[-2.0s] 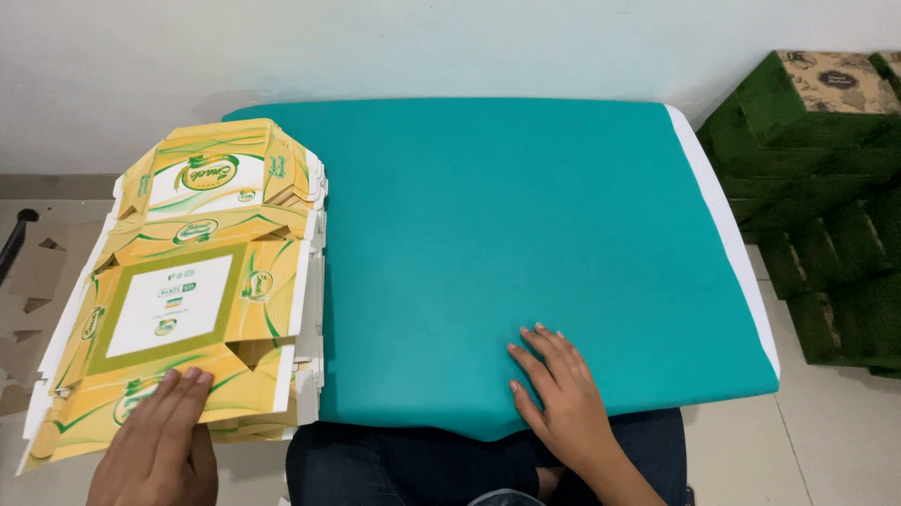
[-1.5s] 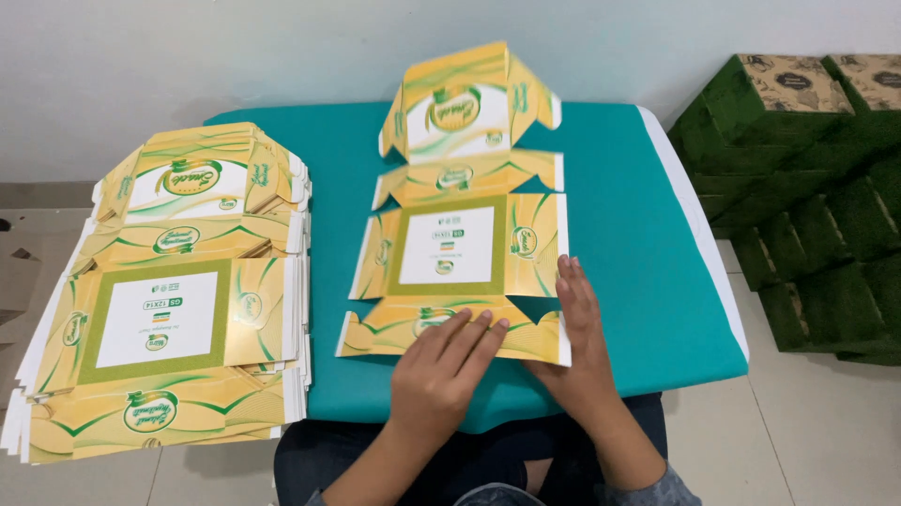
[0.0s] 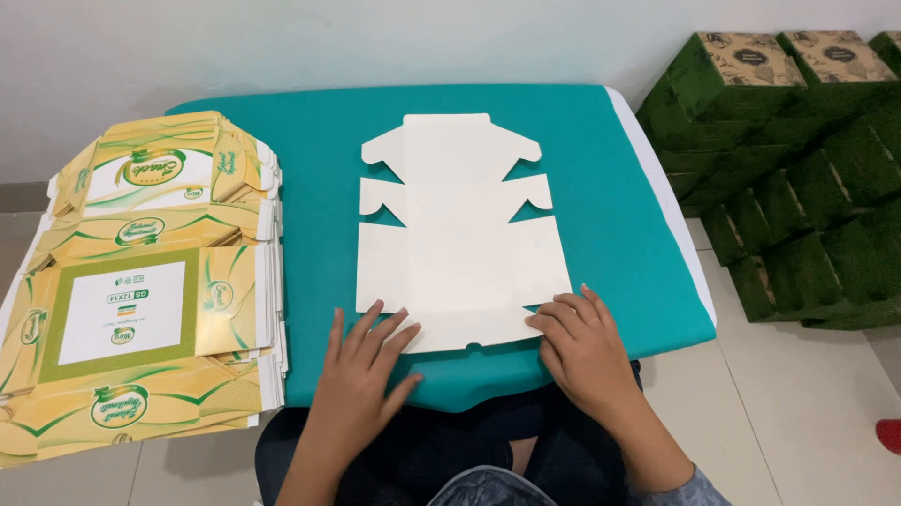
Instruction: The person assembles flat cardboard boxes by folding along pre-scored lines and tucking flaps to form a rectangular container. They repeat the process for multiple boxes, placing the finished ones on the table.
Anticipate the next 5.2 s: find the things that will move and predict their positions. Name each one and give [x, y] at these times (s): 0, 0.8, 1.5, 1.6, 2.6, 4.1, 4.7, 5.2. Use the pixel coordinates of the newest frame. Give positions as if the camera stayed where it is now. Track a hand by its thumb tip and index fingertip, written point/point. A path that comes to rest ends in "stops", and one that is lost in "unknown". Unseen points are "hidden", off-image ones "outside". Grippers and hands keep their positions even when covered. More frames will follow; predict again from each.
yellow printed cardboard box blank: [458, 232] [454, 229] [458, 231] [459, 231] [480, 294] [470, 253] [474, 261] [479, 286]
left hand: [421, 373]/[423, 343] [426, 308]/[432, 290] [459, 367]/[440, 308] [458, 370]/[438, 310] [405, 373]/[412, 345] [464, 365]/[454, 310] [411, 335]/[366, 291] [396, 335]/[356, 311]
right hand: [540, 336]/[527, 324] [498, 299]/[481, 275] [494, 362]/[490, 307] [505, 358]/[500, 307] [600, 325]/[576, 306] [500, 343]/[488, 300] [551, 318]/[580, 258] [577, 327]/[585, 279]

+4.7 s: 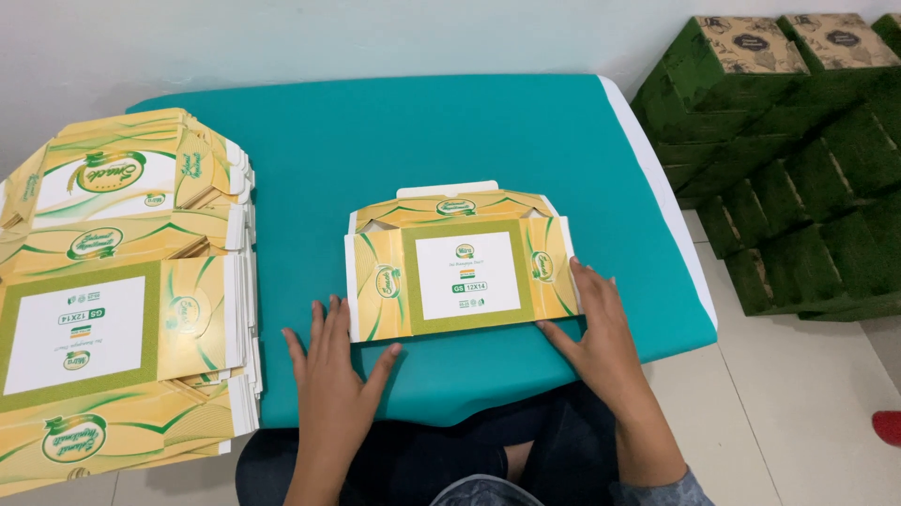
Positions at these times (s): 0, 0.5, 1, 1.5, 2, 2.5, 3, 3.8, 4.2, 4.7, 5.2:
yellow printed cardboard box blank: [462, 267] [467, 296] [460, 271] [459, 262] [457, 261] [454, 259] [455, 261] [584, 126] [479, 252] stops
left hand: [396, 348]/[348, 301] [378, 350]/[334, 326] [376, 323]/[342, 327] [474, 389]/[456, 327] [462, 395]/[446, 329] [440, 404]/[433, 340] [443, 404]/[432, 341] [438, 401]/[414, 341] [374, 380]/[358, 367] [356, 334]/[356, 315] [353, 311]/[334, 290]
right hand: [545, 324]/[575, 261] [573, 337]/[581, 285] [545, 287]/[564, 262] [538, 281]/[562, 251] [478, 379]/[461, 337] [523, 374]/[505, 333] [566, 239]/[567, 223] [607, 246]/[596, 234] [472, 338]/[448, 318] [449, 369]/[438, 326] [393, 347]/[374, 315]

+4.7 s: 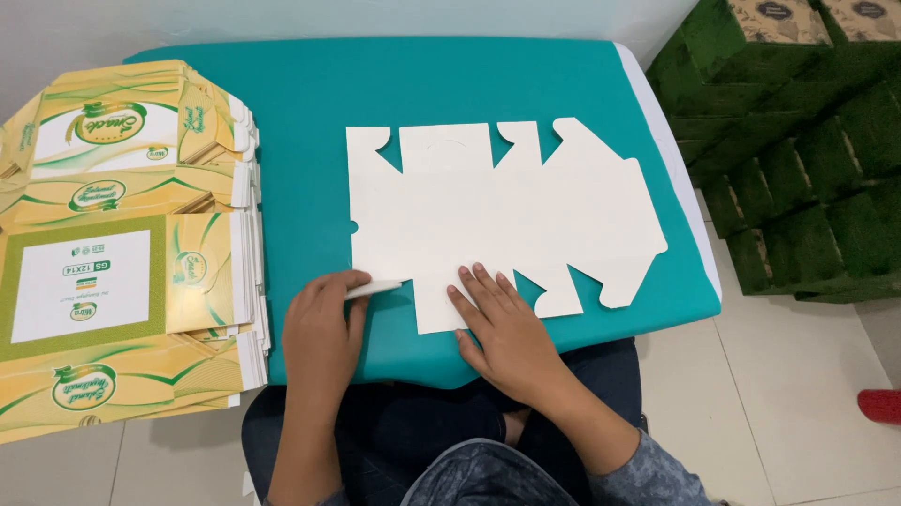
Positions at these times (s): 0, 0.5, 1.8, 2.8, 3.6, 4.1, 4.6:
left hand: [363, 295]/[363, 276] [361, 271]/[341, 250] [357, 272]/[359, 255] [422, 304]/[415, 278] [492, 300]/[497, 262] [509, 308]/[488, 273] [511, 309]/[505, 273]
right hand: [456, 331]/[445, 289] [401, 307]/[382, 276] [490, 325]/[472, 292] [443, 303]/[430, 283] [512, 289]/[488, 279] [554, 292]/[549, 274] [539, 258]/[555, 237]

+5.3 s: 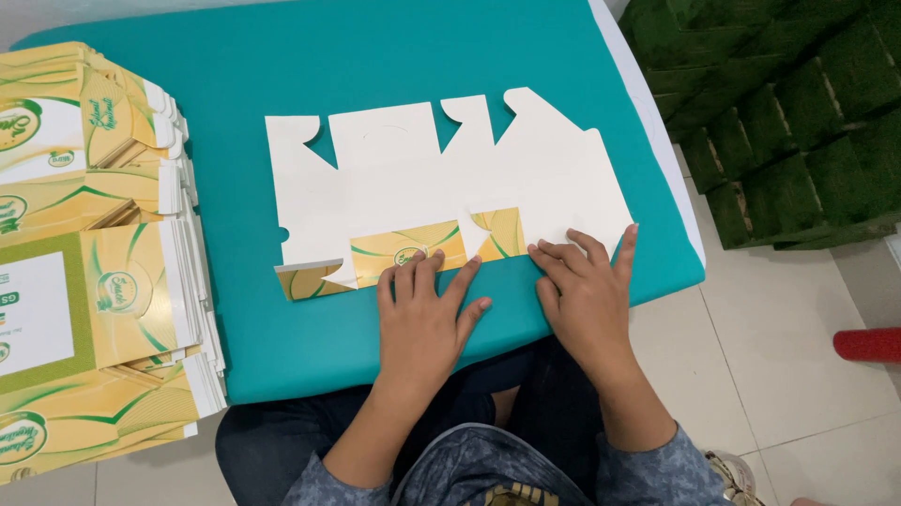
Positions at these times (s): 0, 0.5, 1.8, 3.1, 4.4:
yellow printed cardboard box blank: [443, 194] [446, 193] [446, 197] [453, 199] [463, 185]
left hand: [490, 301]/[475, 262] [558, 311]/[519, 257] [577, 295]/[538, 245] [447, 321]/[409, 274] [436, 345]/[444, 326]
right hand: [540, 273]/[525, 250] [543, 282]/[529, 250] [566, 247]/[554, 224] [487, 334]/[491, 328] [494, 356]/[482, 319]

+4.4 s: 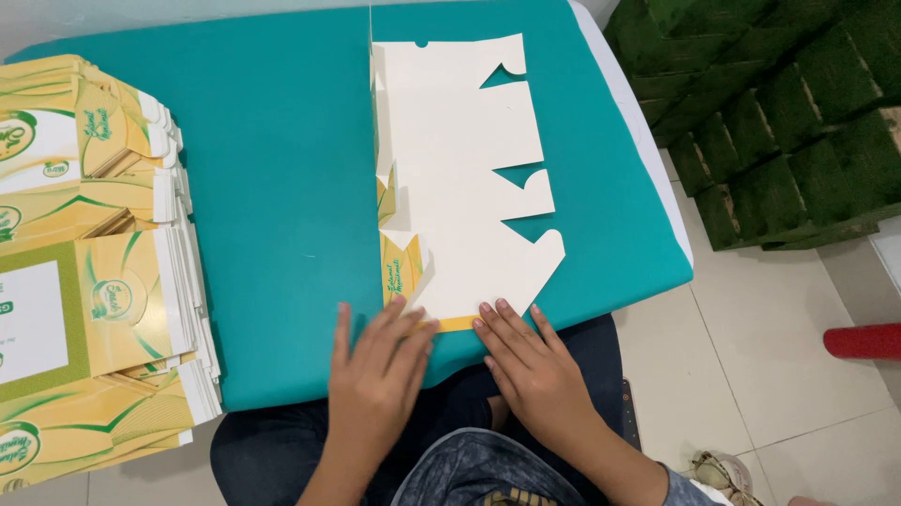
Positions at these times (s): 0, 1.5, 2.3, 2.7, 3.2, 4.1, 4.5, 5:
yellow printed cardboard box blank: [453, 190] [495, 241] [488, 233] [488, 232] [489, 230] [458, 231] stops
left hand: [430, 348]/[437, 329] [355, 322]/[347, 303] [360, 299]/[333, 269] [353, 300]/[336, 275] [385, 307]/[361, 277] [423, 327]/[404, 287] [435, 331]/[424, 289] [449, 341]/[427, 290]
right hand: [488, 358]/[475, 321] [398, 283]/[399, 259] [382, 300]/[373, 286] [423, 334]/[411, 300] [434, 348]/[420, 303] [484, 316]/[468, 296] [452, 269]/[464, 264] [445, 326]/[436, 283]

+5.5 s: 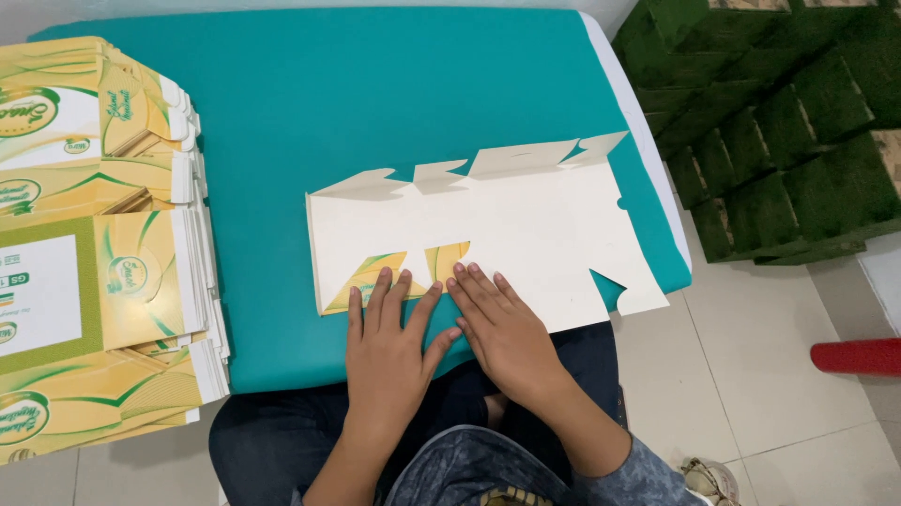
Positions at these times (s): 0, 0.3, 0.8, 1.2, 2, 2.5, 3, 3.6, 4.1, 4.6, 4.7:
yellow printed cardboard box blank: [474, 233] [467, 217] [440, 221] [428, 220] stops
left hand: [456, 329]/[437, 287] [484, 321]/[455, 261] [459, 309]/[422, 261] [470, 317]/[421, 266] [509, 332]/[468, 268] [535, 323]/[507, 265] [564, 307]/[534, 250] [583, 314]/[556, 248] [580, 315]/[554, 253] [580, 314]/[541, 245] [580, 312]/[541, 240]
right hand: [457, 323]/[446, 280] [445, 314]/[436, 265] [530, 321]/[510, 275] [525, 247]/[543, 201] [507, 290]/[488, 265] [549, 285]/[529, 255] [626, 271]/[604, 239] [583, 244]/[600, 233] [585, 270]/[566, 246] [602, 262]/[611, 224] [603, 262]/[616, 222]

